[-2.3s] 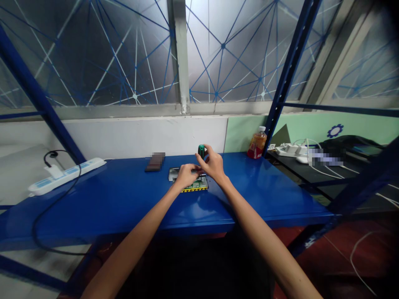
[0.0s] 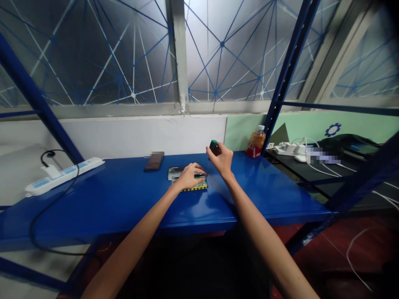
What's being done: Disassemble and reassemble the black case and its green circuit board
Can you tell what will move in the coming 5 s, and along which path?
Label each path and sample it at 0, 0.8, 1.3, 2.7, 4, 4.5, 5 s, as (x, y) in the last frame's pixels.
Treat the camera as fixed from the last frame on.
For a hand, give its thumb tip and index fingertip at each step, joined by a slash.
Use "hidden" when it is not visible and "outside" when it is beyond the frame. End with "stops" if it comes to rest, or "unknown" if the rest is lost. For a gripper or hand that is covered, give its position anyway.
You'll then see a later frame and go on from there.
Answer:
green and black screwdriver: (214, 149) (215, 148) (214, 149) (182, 153) stops
left hand: (204, 179)/(207, 176) (206, 177)/(205, 177) (205, 177)/(204, 177) (183, 172)/(184, 171) stops
right hand: (209, 148)/(211, 147) (211, 146)/(214, 150) (208, 147)/(211, 149) (175, 154)/(180, 152) (178, 159)/(181, 153) (176, 160)/(180, 153) (175, 161)/(182, 158)

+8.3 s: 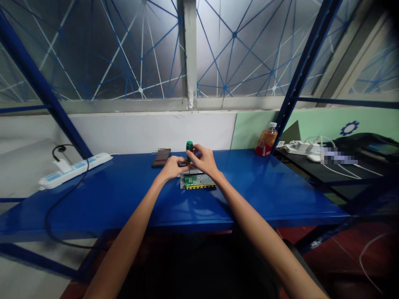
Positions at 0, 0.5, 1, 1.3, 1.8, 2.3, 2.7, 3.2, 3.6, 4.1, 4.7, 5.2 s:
green and black screwdriver: (190, 150) (189, 150) (190, 151) (191, 151) (190, 151) (188, 150) (186, 150) (190, 150) (187, 150) (188, 151) (189, 152) (196, 146)

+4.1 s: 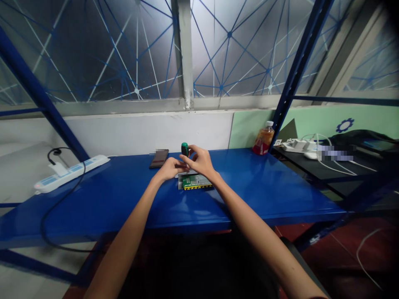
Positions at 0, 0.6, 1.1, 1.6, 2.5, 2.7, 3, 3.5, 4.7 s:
green and black screwdriver: (185, 151) (185, 152) (189, 147) (223, 157) (223, 164) stops
green circuit board on black base with yellow ports: (196, 182) (196, 182) (197, 180) (199, 180) (199, 174) (194, 165) (192, 165) (189, 164) (200, 166)
left hand: (188, 171)/(190, 171) (188, 171)/(190, 172) (191, 172)/(194, 164) (202, 189)/(205, 173) (202, 179)/(203, 169) (195, 162)/(195, 160) (192, 159)/(193, 161) (188, 154)/(192, 156) (200, 179)/(200, 160)
right hand: (181, 156)/(185, 151) (181, 157)/(186, 156) (188, 149)/(193, 151) (220, 157)/(224, 156) (217, 155)/(225, 154) (215, 151)/(220, 154) (199, 163)/(206, 151) (190, 182)/(199, 146) (209, 155)/(211, 162)

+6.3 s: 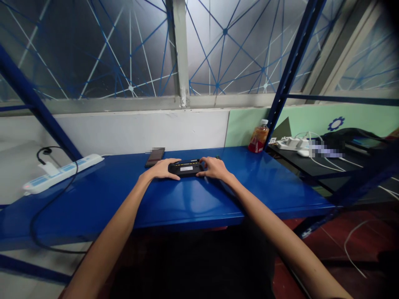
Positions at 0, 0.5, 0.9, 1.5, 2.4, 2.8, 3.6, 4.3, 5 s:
left hand: (178, 178)/(182, 159) (180, 181)/(185, 166) (183, 182)/(184, 168) (182, 181)/(181, 168) (180, 183)/(181, 170) (180, 183)/(181, 169) (179, 180)/(181, 167) stops
right hand: (197, 175)/(200, 163) (197, 181)/(197, 160) (197, 181)/(198, 164) (197, 182)/(199, 168) (195, 185)/(198, 170) (194, 184)/(198, 169) (194, 181)/(197, 167) (195, 181)/(197, 167) (196, 178)/(197, 166)

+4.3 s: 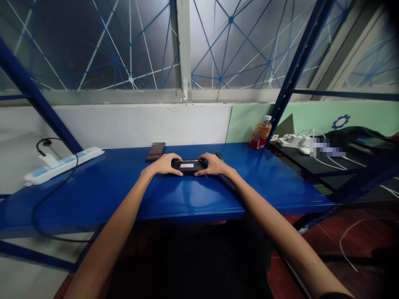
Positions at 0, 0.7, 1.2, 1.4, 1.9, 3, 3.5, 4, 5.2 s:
black case cover with silver interior: (188, 173) (188, 172) (188, 175) (186, 179) (185, 187) (186, 187) (186, 185) (184, 184) (183, 182)
left hand: (182, 174)/(183, 162) (181, 172)/(184, 160) (177, 170)/(178, 163) (176, 170)/(178, 165) (179, 176)/(186, 170) (186, 168)/(183, 157) (184, 166)/(182, 158) (183, 167)/(182, 158) (180, 165)/(179, 157)
right hand: (196, 175)/(198, 162) (196, 173)/(198, 162) (199, 168)/(201, 159) (198, 164)/(201, 160) (193, 170)/(194, 165) (194, 171)/(193, 164) (194, 182)/(191, 162) stops

